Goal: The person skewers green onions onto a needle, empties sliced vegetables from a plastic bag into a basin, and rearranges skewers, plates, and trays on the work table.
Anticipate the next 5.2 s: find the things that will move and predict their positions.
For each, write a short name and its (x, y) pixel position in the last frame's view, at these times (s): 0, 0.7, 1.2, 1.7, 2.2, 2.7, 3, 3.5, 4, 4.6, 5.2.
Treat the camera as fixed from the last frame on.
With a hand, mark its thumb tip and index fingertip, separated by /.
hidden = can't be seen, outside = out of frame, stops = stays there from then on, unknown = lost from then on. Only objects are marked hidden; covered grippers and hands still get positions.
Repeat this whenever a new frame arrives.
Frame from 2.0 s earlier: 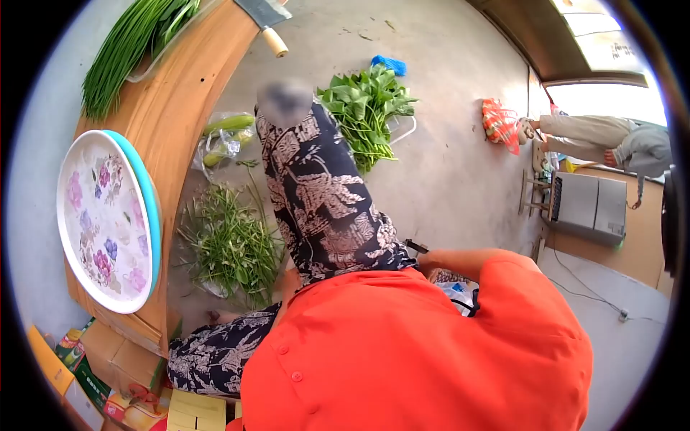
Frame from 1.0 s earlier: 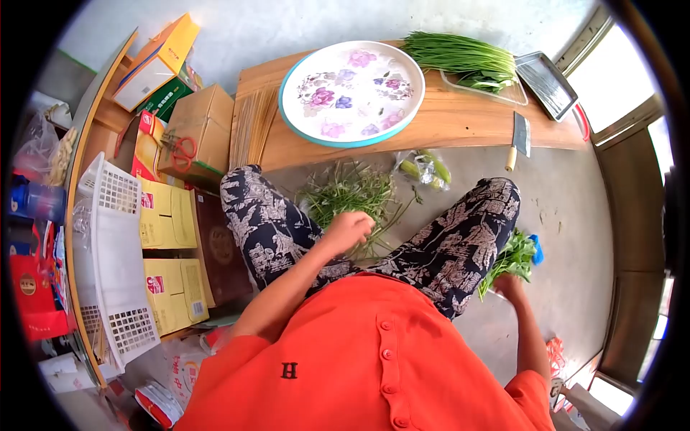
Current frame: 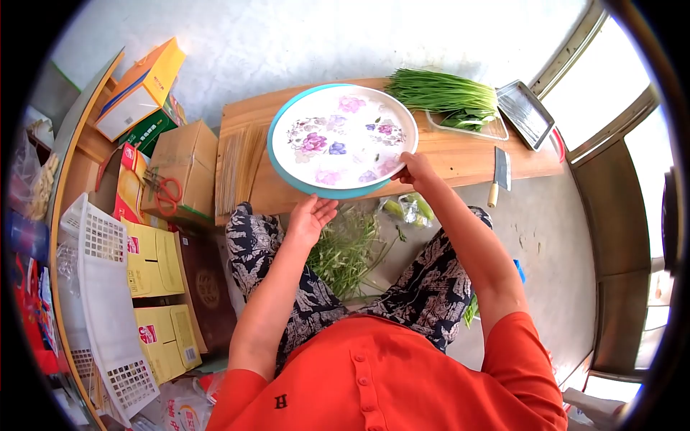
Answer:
white floral plate: (344, 137) (361, 73) (348, 87) (355, 91) stops
blue-rimmed basin of zucchini slices: (323, 187) (327, 181) (325, 190) (317, 185) (315, 173) (312, 169) (313, 169) (314, 170) (316, 169) (324, 167) (329, 164)
cleaver with wooden handle: (501, 173) (501, 173) (501, 173) (501, 173) (501, 173) (516, 179) (548, 156) (548, 143) (547, 153) (541, 184) (470, 163)
rectangular metal tray: (526, 114) (526, 114) (526, 114) (526, 114) (526, 114) (526, 114) (526, 114) (528, 113) (535, 126) (544, 140) (544, 140)
bunch of thin metal skewers: hidden hidden (521, 115) (521, 115) (521, 115) (521, 115) (521, 115) (523, 116) (529, 126) (537, 141) (537, 141)
left hand: (313, 194)/(322, 195) (303, 233)/(308, 232) (306, 233)/(308, 231) (307, 231)/(309, 229) (313, 225)/(316, 221) (313, 226)/(316, 226) (318, 228)/(319, 229) (319, 238)/(318, 239) (321, 242)/(322, 243) (327, 248)/(329, 248) (325, 253)/(328, 253)
right hand: (400, 157)/(394, 161) (399, 96)/(390, 97) (373, 102)/(365, 102) (398, 131)/(398, 136) (511, 179)/(507, 187) (507, 194)/(507, 198) (543, 173)/(547, 173) (555, 157)/(556, 156) (557, 169)/(559, 169) (551, 203)/(546, 206) (484, 186)/(479, 186)

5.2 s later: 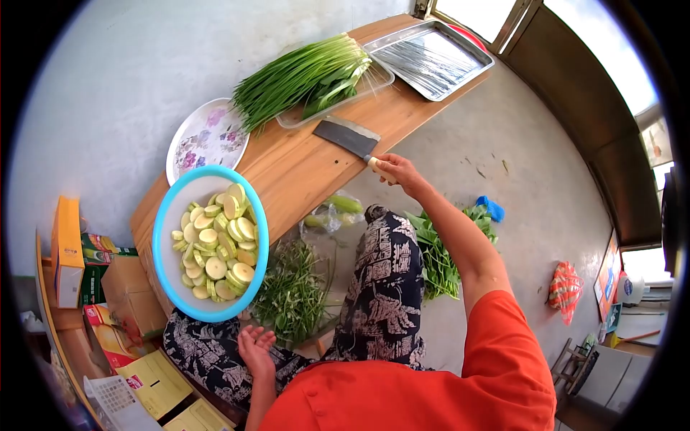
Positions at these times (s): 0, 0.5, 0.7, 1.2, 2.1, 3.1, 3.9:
rectangular metal tray: (430, 59) (430, 59) (426, 55) (443, 73) (494, 137) (189, 430) (164, 410)
bunch of thin metal skewers: (422, 65) (422, 65) (420, 61) (440, 82) (469, 142) (251, 384) (221, 340)
left hand: (243, 332)/(250, 327) (244, 326)/(253, 324) (247, 325)/(257, 325) (251, 325)/(260, 325) (241, 315)/(248, 306) (262, 365)/(235, 318) (226, 329)/(221, 323)
right hand: (380, 162)/(376, 161) (440, 102)/(434, 107) (436, 96)/(432, 99) (470, 124)/(468, 124) (512, 220)/(504, 218) (342, 352)/(333, 350) (325, 359)/(321, 353)

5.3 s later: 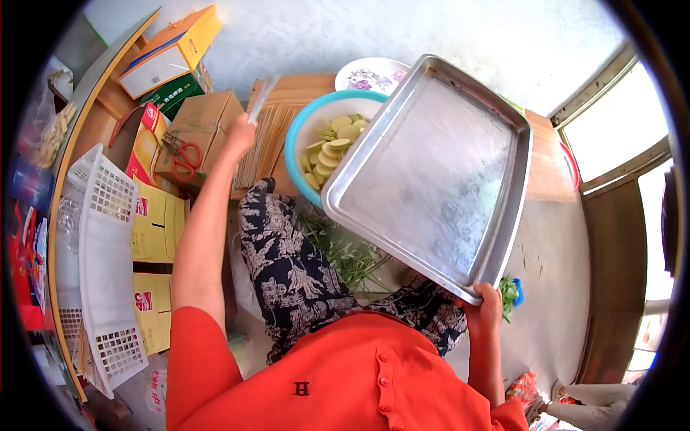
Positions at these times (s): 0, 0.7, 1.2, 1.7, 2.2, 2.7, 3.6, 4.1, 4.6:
rectangular metal tray: (433, 178) (436, 176) (441, 174) (447, 170) (448, 179) (475, 182) (435, 123) (415, 100) (462, 106)
bunch of thin metal skewers: (258, 105) (266, 143) stops
single thin metal skewer: hidden hidden (493, 212) (497, 196) (481, 179) hidden hidden hidden hidden
left hand: (256, 122)/(253, 125) (285, 147)/(285, 148) (314, 94)/(313, 93) (478, 229)/(474, 216) (444, 197)/(441, 195) (319, 125)/(312, 123) (306, 127)/(315, 122) (373, 90)/(348, 76) (456, 87)/(429, 65)
right hand: (478, 286)/(475, 281) (488, 286)/(479, 279) (477, 281)/(471, 279) (465, 271)/(460, 271) (463, 279)/(458, 267) (490, 279)/(486, 279) (466, 227)/(457, 224) (430, 186)/(421, 182) (455, 188)/(442, 180)

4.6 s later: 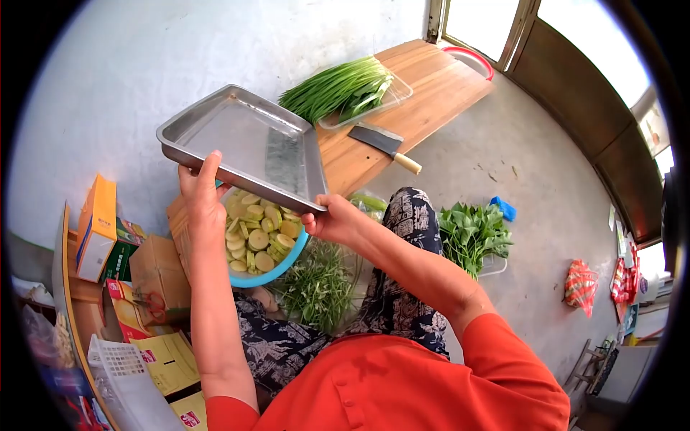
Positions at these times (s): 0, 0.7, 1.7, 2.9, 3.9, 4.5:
rectangular metal tray: (250, 145) (291, 122) (310, 123) (242, 124) (240, 132) (240, 138)
clear plastic tray of green onions: (345, 92) (369, 79) (392, 65) stops
left hand: (214, 152)/(200, 147) (252, 146)/(236, 137) (269, 177)/(264, 167) (265, 284)/(266, 271) (269, 285)/(269, 273) (272, 284)/(273, 271)
right hand: (312, 204)/(298, 206) (336, 190)/(327, 192) (374, 166)/(368, 167) (230, 149)/(227, 155) (292, 142)/(288, 135) (305, 142)/(297, 143)

